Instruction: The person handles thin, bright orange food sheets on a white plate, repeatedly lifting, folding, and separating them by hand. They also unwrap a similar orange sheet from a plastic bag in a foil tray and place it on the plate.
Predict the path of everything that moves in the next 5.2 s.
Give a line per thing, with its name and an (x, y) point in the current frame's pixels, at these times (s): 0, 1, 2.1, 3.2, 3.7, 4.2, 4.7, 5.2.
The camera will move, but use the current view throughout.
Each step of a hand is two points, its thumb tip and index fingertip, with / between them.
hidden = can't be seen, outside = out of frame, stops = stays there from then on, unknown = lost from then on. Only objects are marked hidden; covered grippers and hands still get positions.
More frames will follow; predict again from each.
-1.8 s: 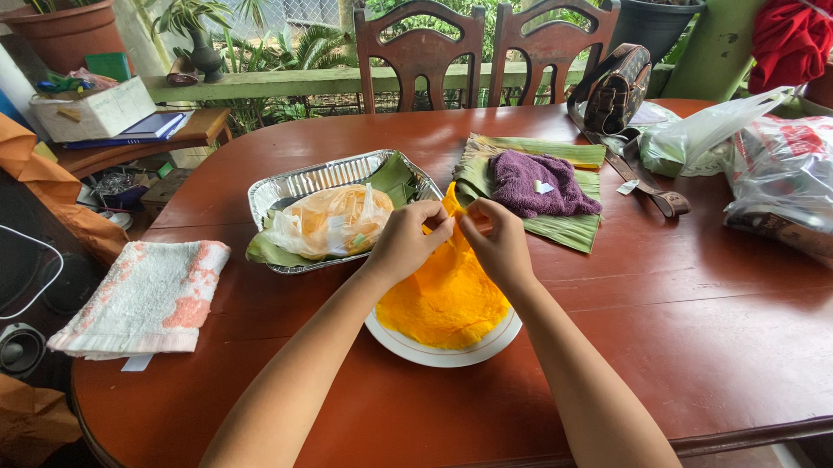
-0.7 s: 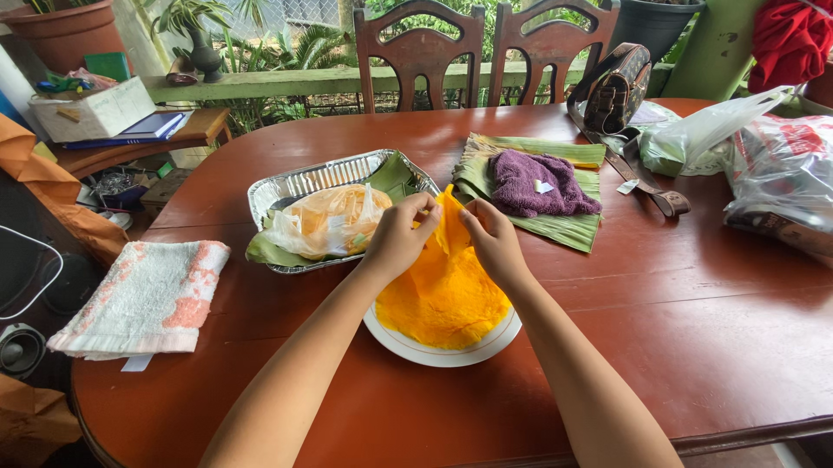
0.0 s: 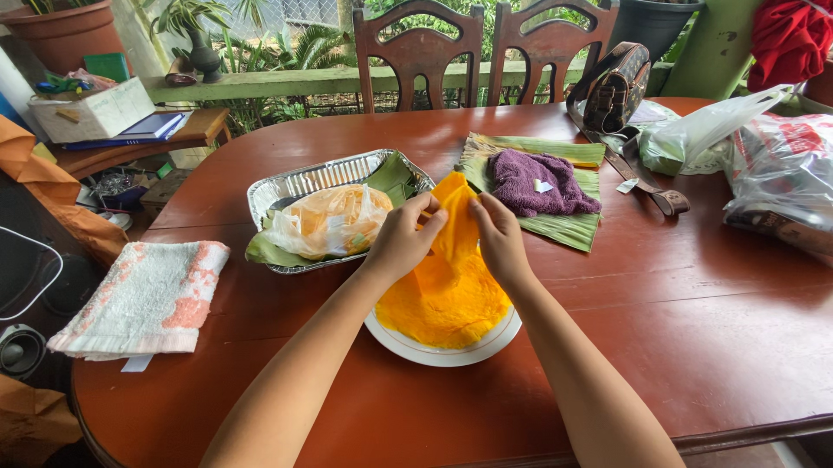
thin round orange food sheet: (444, 229) (441, 245) (437, 228) (433, 239) (434, 222) (437, 243) (433, 228) (439, 245)
thin round orange food sheet: (462, 224) (460, 245) (463, 227) (458, 243) (464, 222) (466, 240) (463, 228) (463, 242)
left hand: (446, 211)/(441, 216) (452, 218)/(443, 224) (431, 198)/(419, 213) (442, 203)/(424, 206) (422, 186)/(425, 202) (447, 209)/(441, 207) (434, 197)/(427, 207) (448, 203)/(434, 211)
right hand: (473, 203)/(463, 206) (461, 209)/(461, 215) (475, 203)/(472, 209) (461, 209)/(472, 214) (484, 196)/(481, 202) (479, 198)/(482, 205) (473, 198)/(478, 203) (462, 206)/(468, 207)

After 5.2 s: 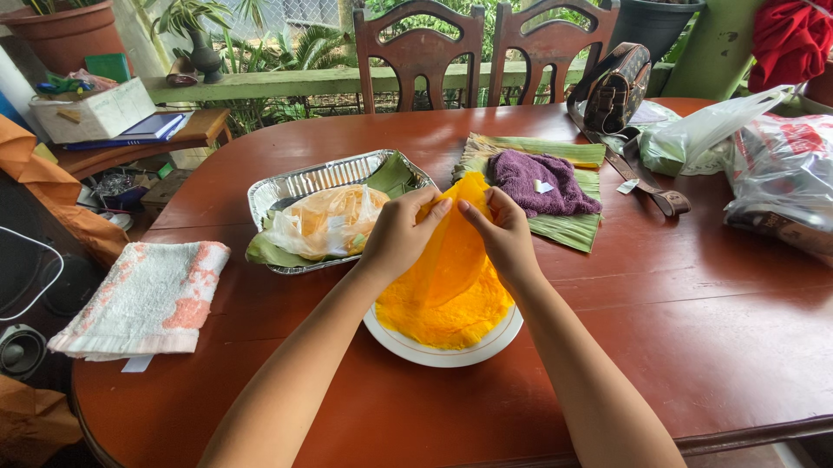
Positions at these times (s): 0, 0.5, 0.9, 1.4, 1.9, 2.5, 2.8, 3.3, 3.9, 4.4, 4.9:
thin round orange food sheet: (440, 244) (431, 234) (433, 253) (433, 234) (429, 243) (430, 246) (427, 244) (432, 230) (429, 250) (424, 234) (427, 240)
left hand: (449, 203)/(435, 210) (435, 195)/(431, 203) (455, 212)/(444, 212) (427, 192)/(421, 206) (437, 198)/(421, 199) (437, 203)/(417, 203) (437, 202)/(428, 180) (432, 198)/(430, 184) (448, 210)/(431, 207) (427, 199)/(417, 185) (442, 199)/(434, 199)
right hand: (464, 206)/(469, 206) (468, 203)/(475, 201) (464, 202)/(473, 204) (479, 196)/(487, 202) (462, 209)/(477, 213) (473, 204)/(471, 194) (471, 210)/(467, 197) (483, 195)/(483, 189) (469, 208)/(461, 198) (486, 196)/(472, 194) (465, 205)/(465, 191)

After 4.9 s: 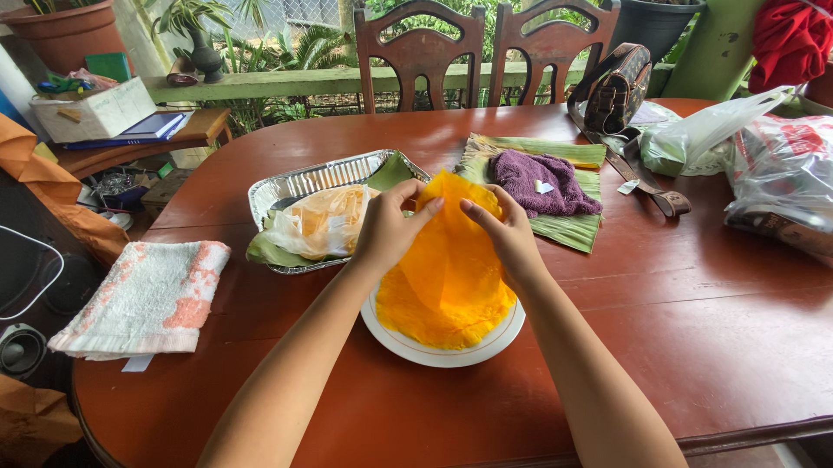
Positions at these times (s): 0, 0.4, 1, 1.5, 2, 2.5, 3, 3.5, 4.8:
left hand: (443, 200)/(435, 200) (441, 199)/(425, 210) (436, 194)/(426, 182) (454, 210)/(440, 206) (421, 187)/(421, 189) (445, 201)/(436, 200) (436, 194)/(423, 202) (428, 192)/(426, 191) (436, 199)/(435, 198)
right hand: (466, 206)/(466, 192) (478, 200)/(477, 193) (469, 208)/(470, 194) (471, 205)/(471, 193) (484, 197)/(487, 191) (463, 210)/(472, 199) (481, 193)/(493, 199) (486, 198)/(491, 181) (488, 194)/(492, 195)

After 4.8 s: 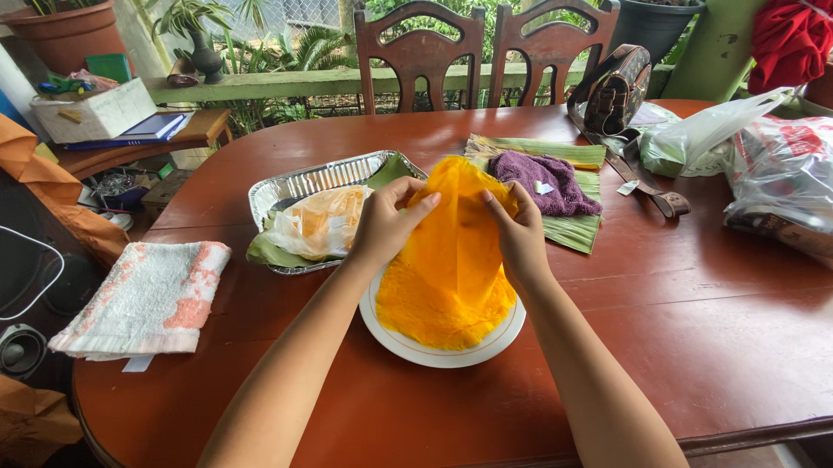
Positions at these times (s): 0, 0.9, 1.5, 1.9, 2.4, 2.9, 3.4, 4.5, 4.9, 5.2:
thin round orange food sheet: (433, 234) (435, 234) (434, 239) (428, 244) (428, 245) (436, 230) (433, 242) (429, 232) (427, 227) (422, 214)
thin round orange food sheet: (476, 230) (464, 226) (459, 235) (461, 239) (466, 241) (479, 228) (472, 240) (471, 232) (470, 227) (474, 214)
left hand: (434, 199)/(433, 198) (437, 196)/(430, 206) (444, 201)/(427, 204) (443, 199)/(435, 208) (448, 204)/(437, 211) (434, 193)/(430, 204) (444, 207)/(425, 207) (431, 203)/(435, 172) (424, 203)/(436, 188) (414, 195)/(417, 172)
right hand: (487, 194)/(490, 194) (478, 199)/(482, 202) (461, 213)/(470, 203) (467, 204)/(482, 207) (468, 209)/(476, 194) (490, 194)/(493, 192) (466, 209)/(473, 198) (468, 208)/(476, 195) (474, 206)/(470, 190) (488, 204)/(482, 187)

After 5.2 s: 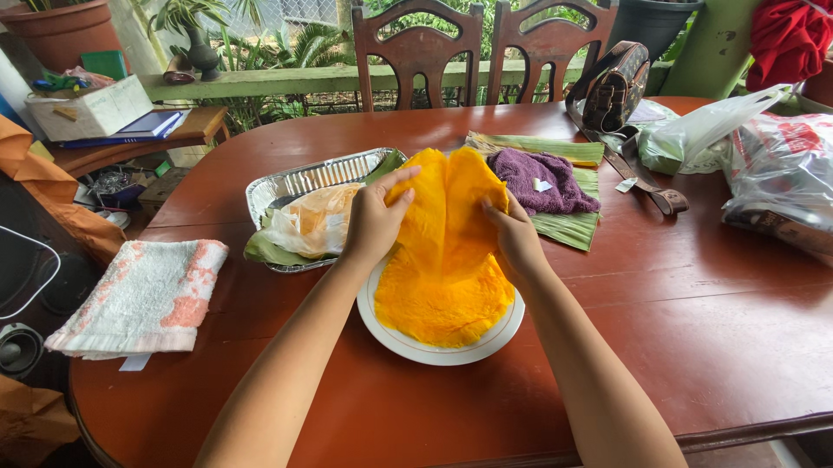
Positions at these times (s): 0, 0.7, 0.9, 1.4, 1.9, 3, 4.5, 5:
thin round orange food sheet: (420, 212) (397, 211) (389, 202) (455, 247) (444, 284) (440, 286) (442, 287) (444, 293)
thin round orange food sheet: (472, 212) (480, 219) (496, 206) (547, 173) (534, 184) (532, 184) (521, 190) (519, 190)
left hand: (412, 193)/(416, 170) (381, 189)/(386, 155) (389, 187)/(389, 147) (434, 228)/(456, 182) (406, 263)/(442, 227) (395, 247)/(428, 219) (458, 318)/(453, 306) (472, 310)/(467, 302)
right hand: (486, 202)/(480, 185) (511, 195)/(504, 177) (531, 189)/(528, 170) (570, 175)/(575, 155) (567, 175)/(571, 153) (570, 175)/(572, 152) (559, 177)/(559, 154) (559, 176)/(557, 154)

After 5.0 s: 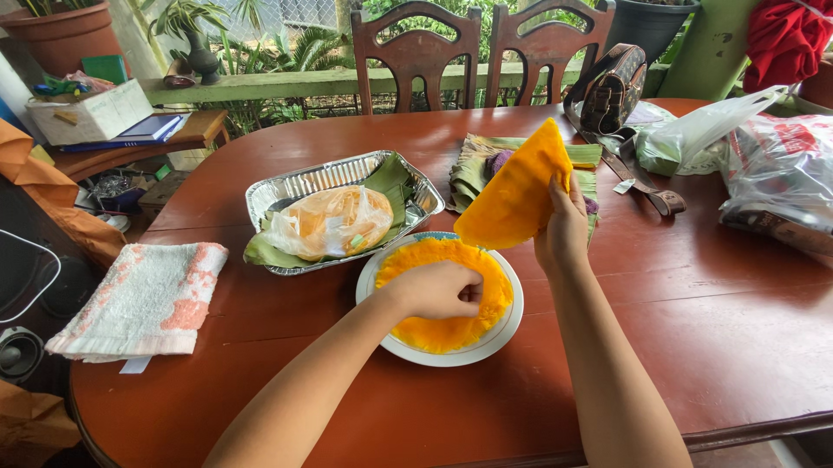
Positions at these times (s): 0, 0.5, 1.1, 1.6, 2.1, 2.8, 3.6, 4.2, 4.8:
thin round orange food sheet: (518, 192) (480, 218) (427, 215) (427, 223) (432, 227) (455, 236) (467, 235) (433, 226) (441, 242)
left hand: (472, 312)/(467, 304) (454, 212)/(437, 181) (386, 173)/(389, 185) (385, 174)/(387, 186) (383, 177)/(389, 185) (413, 199)/(407, 184) (464, 210)/(465, 195) (421, 198)/(429, 183) (424, 202)/(437, 189)
right hand: (557, 179)/(555, 157) (519, 185)/(493, 180) (493, 212)/(475, 197) (498, 208)/(477, 201) (496, 208)/(485, 198) (503, 202)/(499, 186) (478, 197)/(487, 177) (473, 213)/(470, 192) (481, 200)/(473, 200)

